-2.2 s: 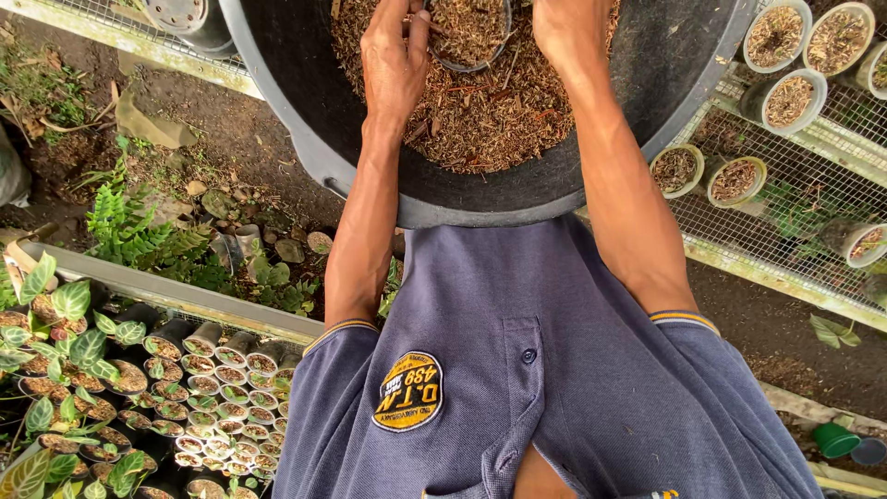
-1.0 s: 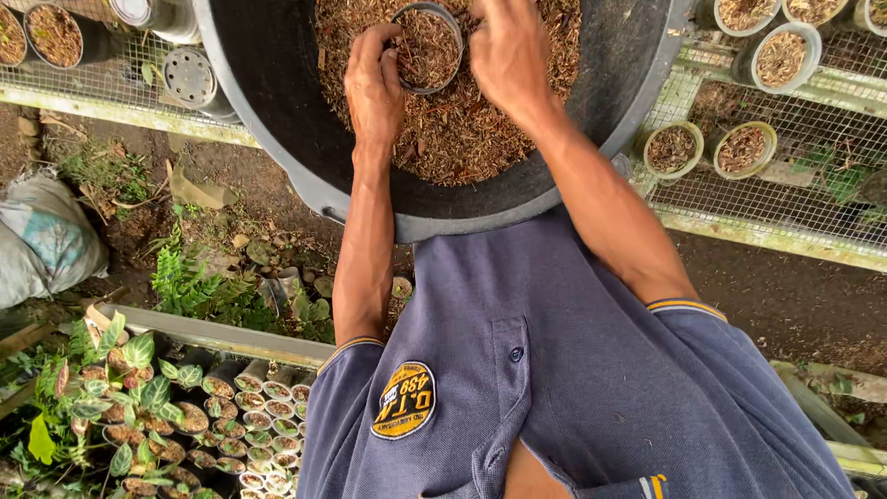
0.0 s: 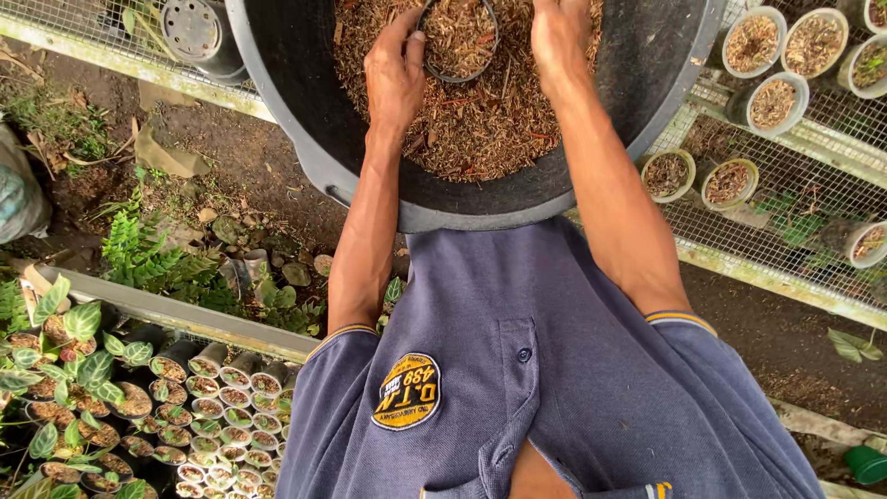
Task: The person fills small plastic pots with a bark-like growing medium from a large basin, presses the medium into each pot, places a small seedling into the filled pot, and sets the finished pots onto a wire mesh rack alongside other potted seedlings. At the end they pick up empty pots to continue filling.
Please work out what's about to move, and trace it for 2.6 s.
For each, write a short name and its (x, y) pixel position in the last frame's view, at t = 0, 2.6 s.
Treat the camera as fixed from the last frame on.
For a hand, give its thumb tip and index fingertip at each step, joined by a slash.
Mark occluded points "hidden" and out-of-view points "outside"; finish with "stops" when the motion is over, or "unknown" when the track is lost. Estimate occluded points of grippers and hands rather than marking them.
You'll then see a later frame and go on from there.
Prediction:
small round plastic pot: (457, 37) (454, 56)
left hand: (414, 33)/(415, 4) (393, 33)/(392, 20)

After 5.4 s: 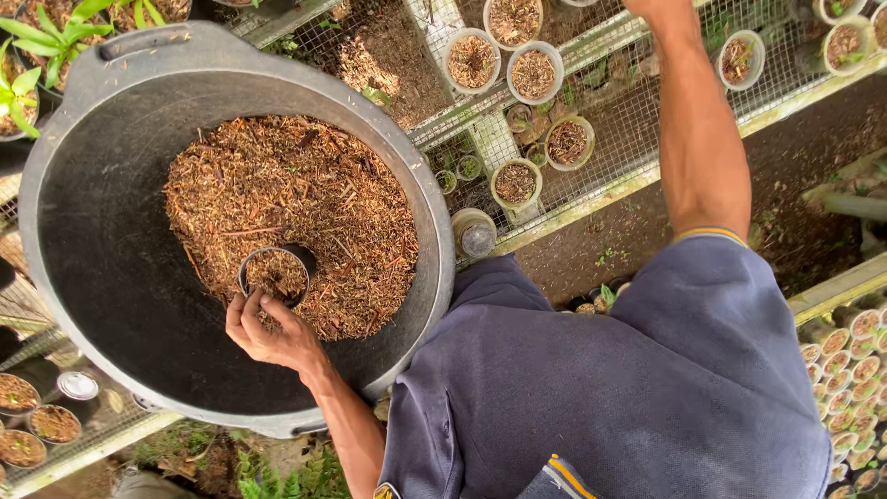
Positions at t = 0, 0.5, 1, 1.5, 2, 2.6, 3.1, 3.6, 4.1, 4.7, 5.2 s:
small round plastic pot: (277, 276) (271, 233) (268, 223) (273, 220) (279, 222) (279, 222) (284, 221) (280, 222) (282, 218) (278, 222) (277, 225)
small green seedling: hidden (267, 200) (249, 241) (241, 248) (252, 243) (250, 244) (252, 239) (251, 245) (254, 240) (250, 246) (250, 248)
left hand: (256, 296)/(257, 295) (247, 264)/(234, 259) (269, 238)/(254, 235) (272, 231)/(259, 227) (278, 233)/(268, 230) (290, 231)/(266, 226) (287, 230)/(271, 228) (281, 230)/(269, 227) (282, 226)/(272, 222) (278, 230)/(255, 222) (269, 238)/(254, 229)

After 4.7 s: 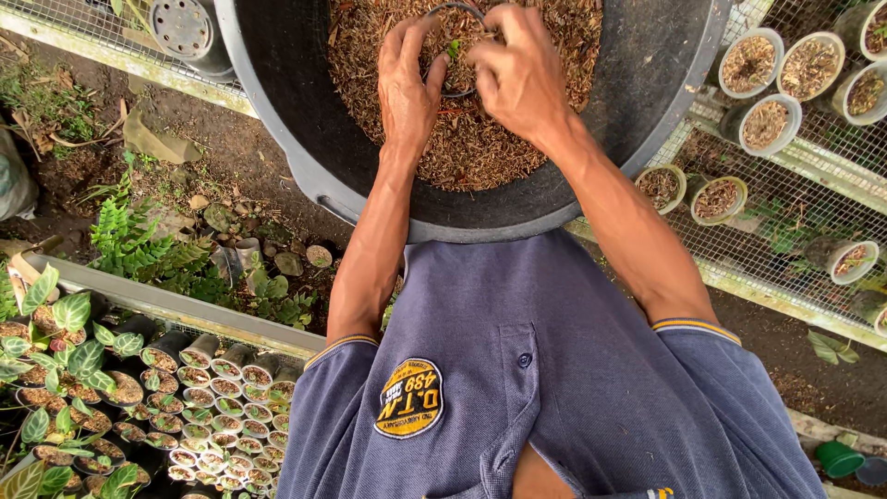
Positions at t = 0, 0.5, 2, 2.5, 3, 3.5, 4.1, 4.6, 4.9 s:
left hand: (442, 56)/(437, 27) (429, 54)/(429, 32) (426, 20)/(425, 5) (441, 22)/(427, 11) (421, 33)/(426, 11) (415, 23)/(412, 19) (417, 57)/(406, 29) (429, 68)/(410, 37) (429, 66)/(409, 32)
right hand: (487, 61)/(479, 56) (525, 52)/(508, 50) unknown

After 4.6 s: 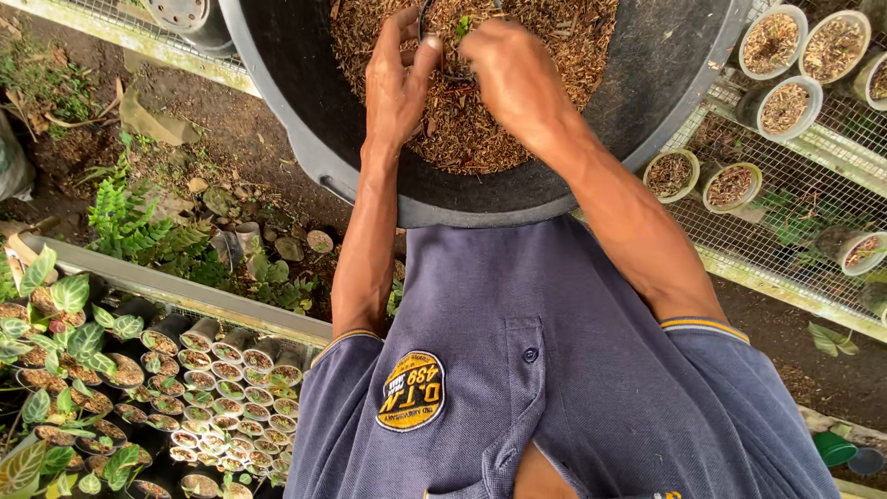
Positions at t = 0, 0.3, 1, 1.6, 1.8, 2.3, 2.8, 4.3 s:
left hand: (435, 43)/(415, 9) (434, 41)/(414, 4) (409, 49)/(387, 17) (450, 53)/(412, 12) (453, 63)/(414, 20) (423, 15)/outside (426, 14)/(421, 3) (478, 67)/(418, 9)
right hand: (484, 49)/(465, 50) (501, 45)/(487, 26) (480, 80)/(465, 65) (494, 68)/(478, 51) (491, 81)/(467, 64) (511, 39)/outside (538, 94)/(518, 78) (506, 97)/(494, 48)

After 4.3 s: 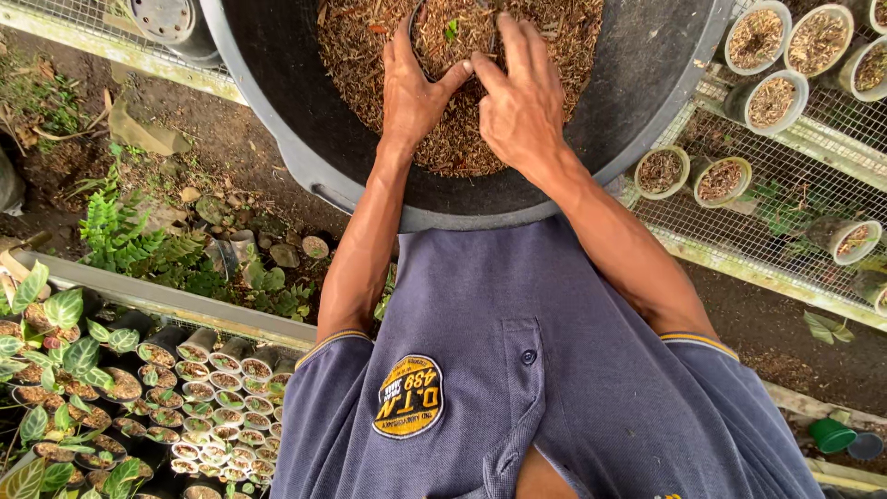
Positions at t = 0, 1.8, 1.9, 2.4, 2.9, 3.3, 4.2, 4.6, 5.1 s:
left hand: (467, 68)/(405, 12) outside outside (417, 4)/outside (416, 15)/outside (402, 9)/outside (458, 55)/outside (467, 59)/outside (468, 57)/outside
right hand: (495, 97)/(482, 48) outside outside (501, 10)/(475, 2) (507, 14)/(487, 11) (529, 54)/(516, 68) (514, 34)/outside (506, 75)/(484, 39) (510, 53)/(486, 23)

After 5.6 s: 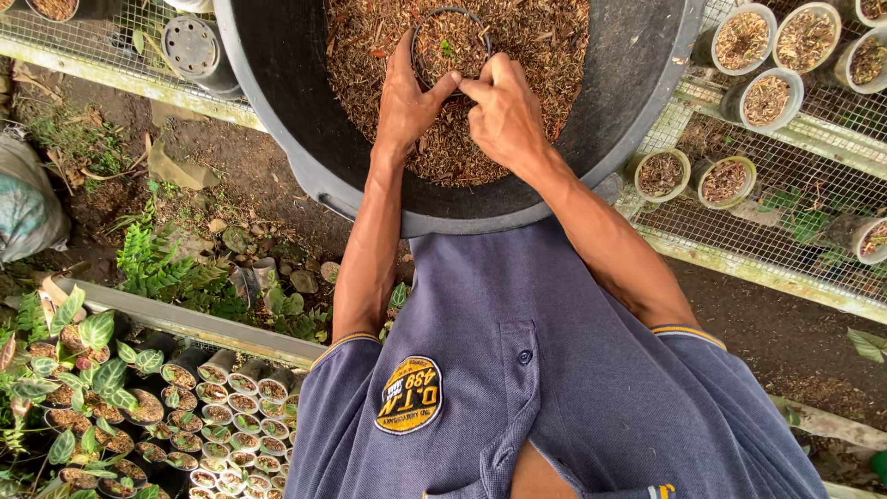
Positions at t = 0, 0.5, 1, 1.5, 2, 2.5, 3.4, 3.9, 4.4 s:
small round plastic pot: (450, 50) (450, 42) (458, 20) (442, 35) outside outside outside outside outside
small green seedling: (448, 49) (444, 36) (454, 16) (441, 33) outside outside outside outside outside
left hand: (459, 78)/(407, 28) (425, 11)/(419, 1) outside (394, 25)/outside outside outside outside outside outside
right hand: (487, 101)/(469, 77) (494, 53)/(472, 17) outside outside (475, 114)/(479, 79) (479, 163)/(491, 154) outside unknown

